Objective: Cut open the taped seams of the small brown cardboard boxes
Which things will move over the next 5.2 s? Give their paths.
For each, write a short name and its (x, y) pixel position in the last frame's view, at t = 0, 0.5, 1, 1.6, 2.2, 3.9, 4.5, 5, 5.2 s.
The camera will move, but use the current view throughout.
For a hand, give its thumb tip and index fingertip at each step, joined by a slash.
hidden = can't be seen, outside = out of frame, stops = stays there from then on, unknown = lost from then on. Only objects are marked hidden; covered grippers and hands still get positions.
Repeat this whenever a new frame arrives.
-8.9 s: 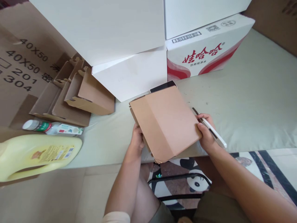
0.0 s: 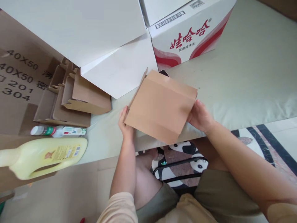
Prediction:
small brown cardboard box: (161, 106) (189, 83) hidden hidden hidden hidden hidden hidden hidden
white utility knife: hidden hidden (195, 110) (195, 110) (195, 110) (195, 110) (195, 110) (180, 110) (202, 90)
small brown cardboard box: (86, 93) (86, 93) (86, 93) (86, 93) (97, 89) (144, 110) (158, 107) (154, 116) (156, 116)
left hand: (132, 113)/(129, 107) (122, 118)/(123, 114) (128, 118)/(131, 115) (115, 128)/(122, 126) (107, 128)/(112, 129) (113, 110)/(118, 105) (146, 113)/(147, 114) (139, 116)/(144, 106) (141, 116)/(146, 107)
right hand: (191, 100)/(180, 99) (227, 103)/(218, 110) unknown

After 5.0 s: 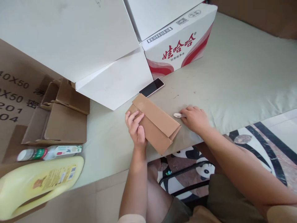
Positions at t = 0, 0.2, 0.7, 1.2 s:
white utility knife: (180, 115) (200, 94) (177, 123) hidden
small brown cardboard box: (154, 124) (157, 123) (169, 125) (173, 127)
left hand: (140, 126)/(144, 115) (143, 127)/(147, 116) (160, 131)/(163, 120) (156, 132)/(158, 120)
right hand: (183, 116)/(181, 115) (191, 100)/(192, 96) (177, 128)/(173, 134) unknown

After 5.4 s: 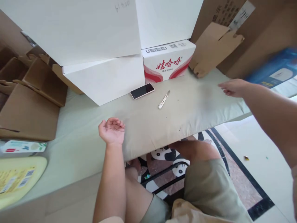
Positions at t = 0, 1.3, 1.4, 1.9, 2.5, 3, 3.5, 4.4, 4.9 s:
small brown cardboard box: (214, 50) hidden hidden hidden (197, 56) stops
small brown cardboard box: (66, 79) (51, 86) (36, 84) outside (152, 115) (180, 98) (158, 106) (157, 109) (156, 106)
left hand: (104, 117)/(115, 121) (62, 139)/(78, 149) (64, 138)/(80, 148) unknown
right hand: (214, 85)/(221, 82) (56, 82)/(45, 81) (38, 79)/(26, 78) (69, 96)/(65, 96) (179, 114)/(176, 120) (184, 114)/(179, 104) (168, 115)/(175, 98) (176, 111)/(174, 97) (181, 123)/(175, 101)

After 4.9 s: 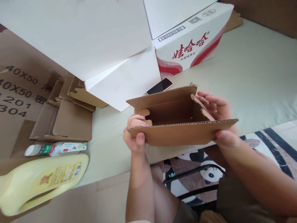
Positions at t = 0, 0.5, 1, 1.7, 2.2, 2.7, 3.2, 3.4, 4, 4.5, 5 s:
small brown cardboard box: (174, 121) (172, 123) (167, 122) (166, 126) (154, 123) (162, 110) (171, 109) (171, 110) (168, 113) (173, 107) (191, 106)
left hand: (140, 132)/(147, 128) (125, 141)/(144, 134) (133, 123)/(128, 114) (139, 121)/(129, 113) (124, 122)/(125, 119) (138, 117)/(152, 119) (157, 120)/(159, 134) (149, 125)/(146, 116) (159, 138)/(145, 129) (169, 125)/(159, 116) (181, 128)/(171, 116)
right hand: (214, 136)/(203, 101) (201, 157)/(205, 109) (191, 140)/(198, 101) (190, 136)/(188, 116) (182, 129)/(178, 110) (185, 126)/(184, 103) (188, 122)/(182, 108) (183, 129)/(175, 112) (178, 141)/(174, 119) (188, 129)/(183, 118) (213, 114)/(204, 103)

